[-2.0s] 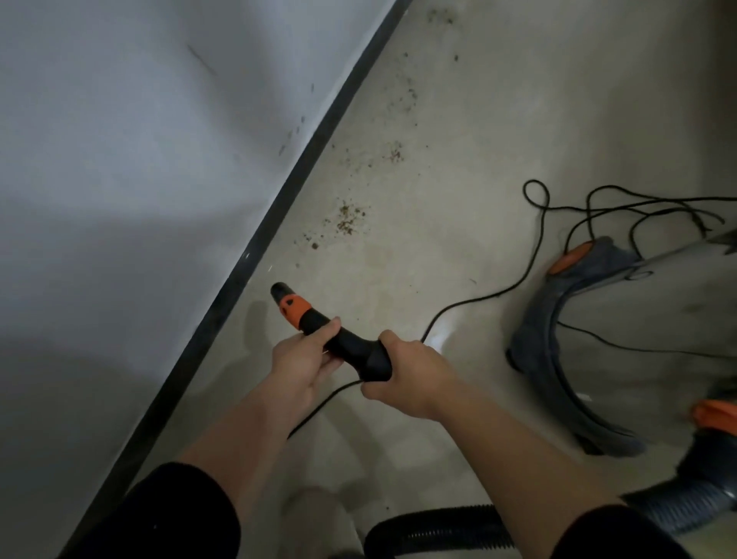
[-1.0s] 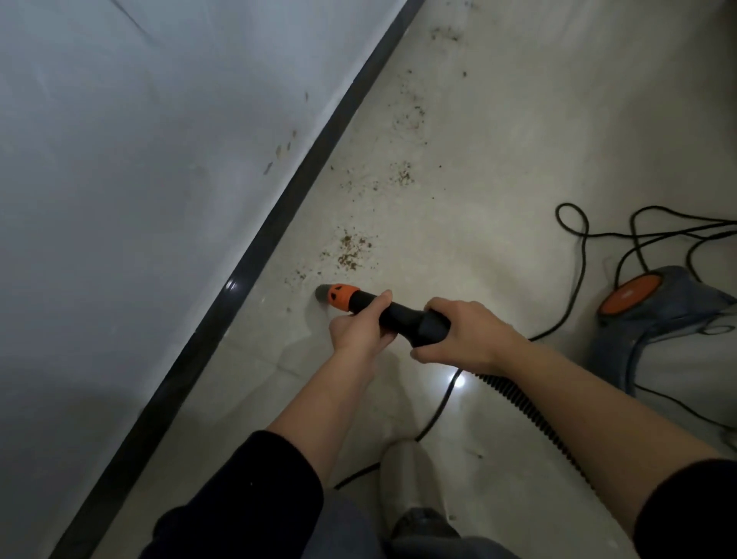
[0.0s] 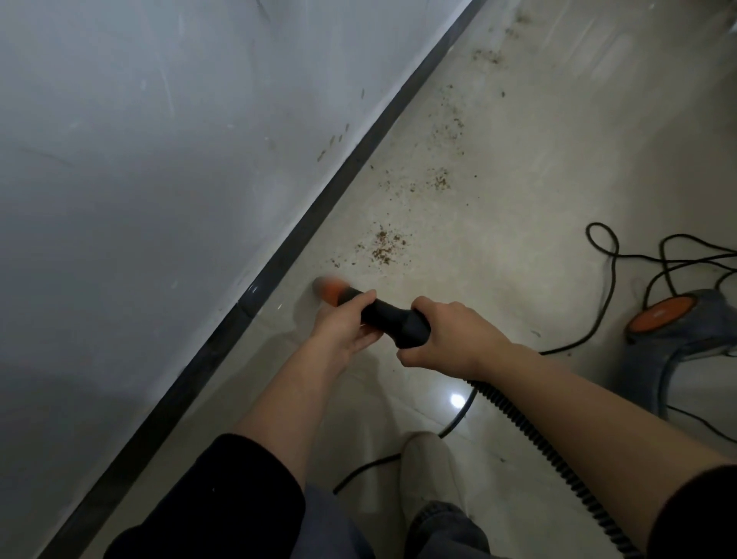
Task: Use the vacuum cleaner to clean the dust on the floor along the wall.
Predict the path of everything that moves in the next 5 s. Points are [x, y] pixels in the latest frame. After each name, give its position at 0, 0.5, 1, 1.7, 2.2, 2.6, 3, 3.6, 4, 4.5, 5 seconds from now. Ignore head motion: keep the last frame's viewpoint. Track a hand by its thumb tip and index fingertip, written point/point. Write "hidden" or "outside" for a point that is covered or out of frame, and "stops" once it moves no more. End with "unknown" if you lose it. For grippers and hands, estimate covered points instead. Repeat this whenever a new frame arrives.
black and orange vacuum hose wand: [371, 310] [367, 299] [366, 293] [338, 294] [387, 304] [410, 318] [434, 320] [443, 312] [424, 300] [402, 293] [380, 283]
left hand: [377, 293]/[368, 304] [371, 283]/[366, 294] [370, 277]/[365, 289] [340, 279]/[335, 290] [388, 292]/[382, 299] [410, 306]/[405, 315] [434, 308]/[432, 319] [449, 301]/[440, 309] [428, 289]/[419, 298] [407, 281]/[399, 290] [384, 272]/[377, 282]
right hand: [398, 351]/[413, 327] [391, 339]/[410, 317] [386, 333]/[404, 308] [362, 331]/[379, 304] [408, 342]/[427, 317] [431, 360]/[455, 337] [453, 366]/[477, 342] [459, 355]/[480, 328] [437, 341]/[459, 316] [416, 332]/[436, 307] [396, 321]/[415, 295]

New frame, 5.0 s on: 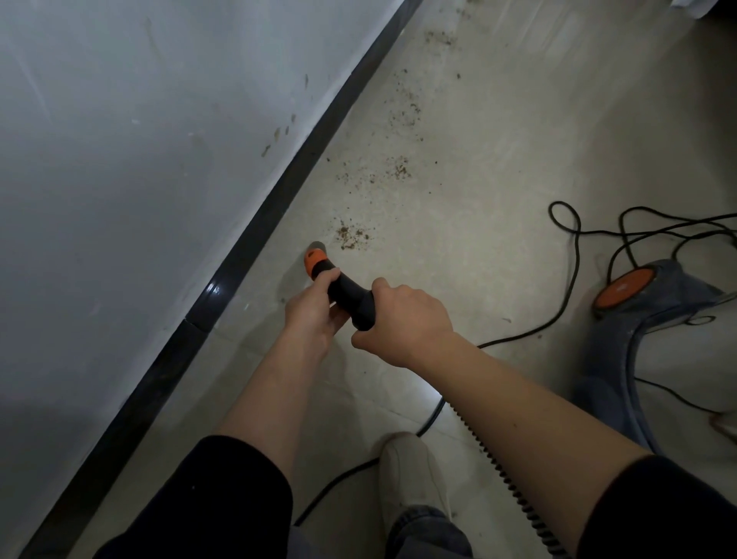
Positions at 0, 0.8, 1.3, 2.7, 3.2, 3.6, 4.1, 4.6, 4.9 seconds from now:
black and orange vacuum hose wand: [339, 286] [377, 291] [413, 296] [360, 276] [347, 268] [376, 272] [410, 281] [403, 275] [395, 267]
left hand: [343, 273]/[338, 284] [378, 279]/[371, 287] [412, 283]/[406, 290] [358, 262]/[354, 269] [345, 254]/[343, 261] [374, 261]/[370, 268] [412, 268]/[408, 276] [405, 263]/[402, 270] [397, 253]/[396, 261]
right hand: [356, 326]/[376, 296] [393, 332]/[413, 302] [426, 338]/[448, 311] [371, 316]/[392, 289] [359, 306]/[379, 281] [389, 312]/[409, 288] [431, 319]/[436, 274] [430, 322]/[422, 269] [419, 305]/[412, 252]

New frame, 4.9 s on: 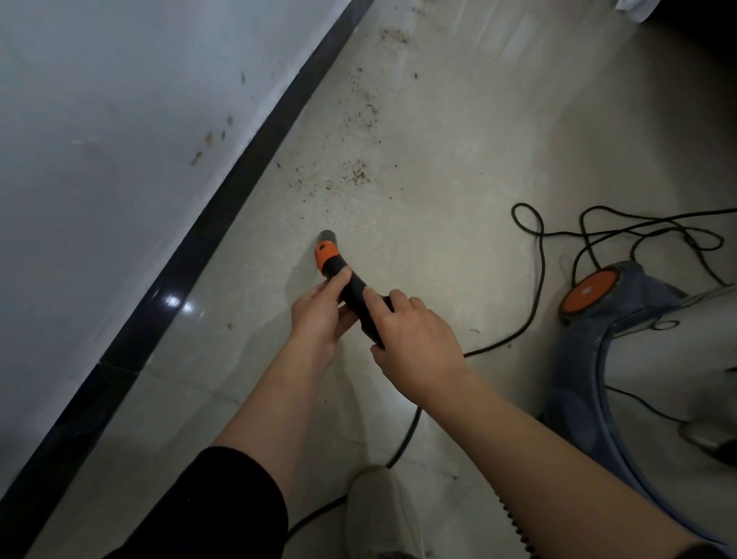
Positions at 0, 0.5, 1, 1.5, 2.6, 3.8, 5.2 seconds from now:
black and orange vacuum hose wand: [350, 287] [318, 269] [289, 279] [257, 303] [283, 259] [359, 265] [344, 233]
left hand: [352, 271]/[352, 279] [315, 253]/[316, 261] [289, 265]/[287, 275] [259, 288]/[263, 300] [281, 249]/[285, 258] [363, 251]/[351, 264] [340, 219]/[347, 232]
right hand: [377, 330]/[367, 271] [346, 309]/[330, 254] [320, 319]/[300, 263] [299, 347]/[268, 293] [324, 294]/[300, 240] [389, 296]/[375, 241] [373, 269]/[359, 218]

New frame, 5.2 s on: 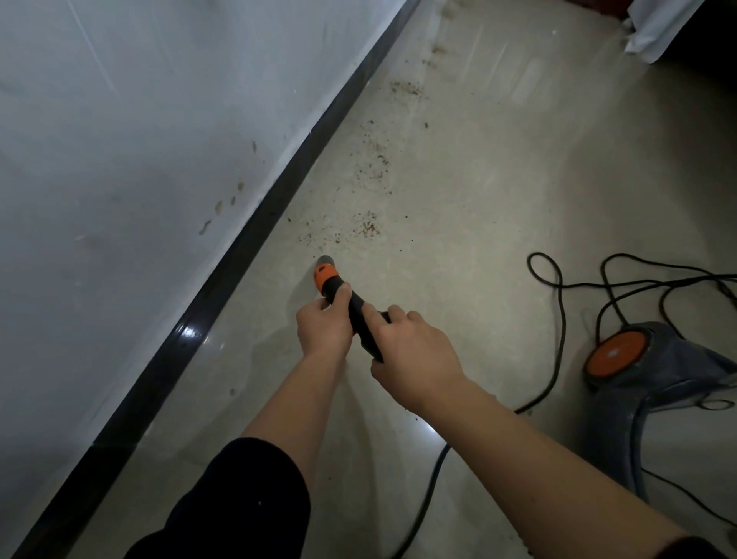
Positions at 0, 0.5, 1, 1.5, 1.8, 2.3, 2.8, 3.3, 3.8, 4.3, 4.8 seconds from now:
black and orange vacuum hose wand: [349, 303] [328, 287] [344, 286] [389, 296] [406, 300] [426, 290] [441, 268] [443, 253] [396, 265] [361, 267] [330, 254]
left hand: [346, 285]/[353, 300] [325, 277]/[327, 278] [344, 278]/[335, 276] [388, 288]/[383, 285] [406, 292]/[398, 288] [423, 282]/[423, 280] [439, 261]/[439, 265] [440, 253]/[444, 253] [396, 261]/[390, 263] [363, 264]/[355, 270] [329, 253]/[326, 254]
right hand: [379, 344]/[365, 289] [355, 324]/[343, 274] [371, 319]/[359, 269] [416, 330]/[406, 282] [430, 337]/[424, 287] [448, 324]/[442, 274] [463, 300]/[458, 253] [466, 285]/[459, 238] [423, 296]/[413, 248] [389, 299]/[376, 249] [357, 287]/[342, 236]

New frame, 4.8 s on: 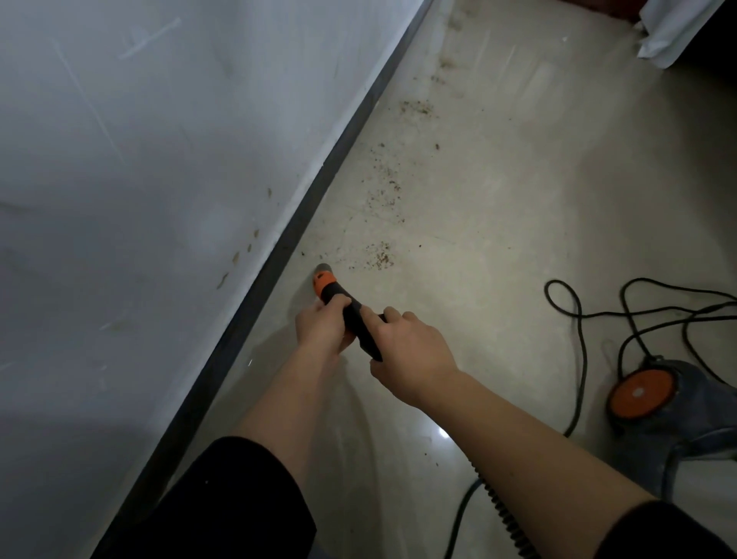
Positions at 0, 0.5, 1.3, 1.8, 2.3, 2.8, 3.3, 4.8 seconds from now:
black and orange vacuum hose wand: [348, 308] [326, 300] [351, 298] [384, 301] [403, 300] [402, 293] [366, 291] [351, 279]
left hand: [346, 304]/[344, 306] [324, 297]/[327, 295] [350, 294]/[353, 292] [382, 297]/[383, 296] [401, 296]/[400, 295] [401, 290]/[397, 286] [364, 290]/[362, 284] [349, 276]/[348, 271]
right hand: [377, 344]/[361, 290] [357, 337]/[338, 283] [380, 333]/[365, 278] [409, 336]/[397, 281] [429, 338]/[419, 284] [428, 334]/[418, 279] [393, 331]/[382, 277] [378, 314]/[366, 261]

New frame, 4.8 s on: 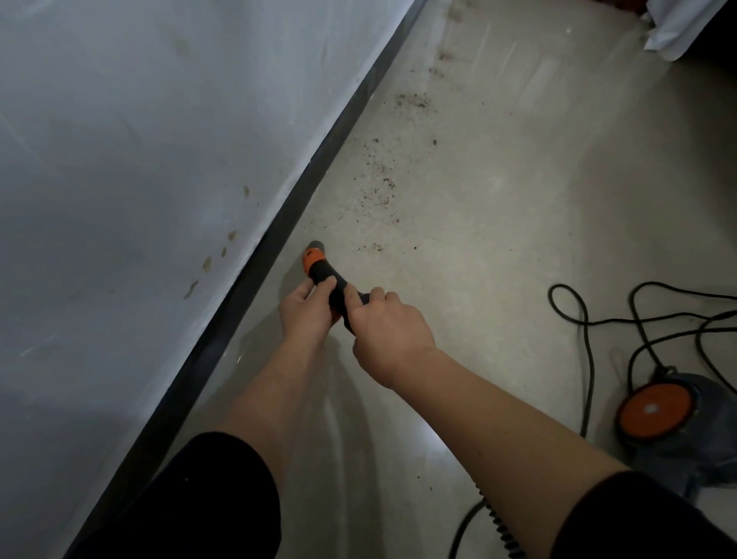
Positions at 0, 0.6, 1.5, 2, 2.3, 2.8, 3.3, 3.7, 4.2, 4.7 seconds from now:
black and orange vacuum hose wand: [334, 287] [372, 289] [412, 299] [422, 316] [415, 323] [433, 287] [438, 279] [419, 276] [393, 276] [371, 276]
left hand: [332, 283]/[333, 277] [370, 285]/[366, 279] [410, 295]/[404, 290] [421, 311]/[423, 313] [414, 315]/[413, 316] [432, 288]/[433, 285] [436, 278]/[434, 275] [419, 274]/[423, 271] [392, 273]/[393, 266] [370, 270]/[367, 262]
right hand: [363, 326]/[351, 268] [401, 327]/[390, 269] [436, 338]/[429, 279] [445, 361]/[438, 298] [447, 365]/[435, 314] [465, 329]/[453, 273] [464, 318]/[456, 264] [447, 312]/[434, 257] [420, 314]/[408, 259] [402, 314]/[387, 258]

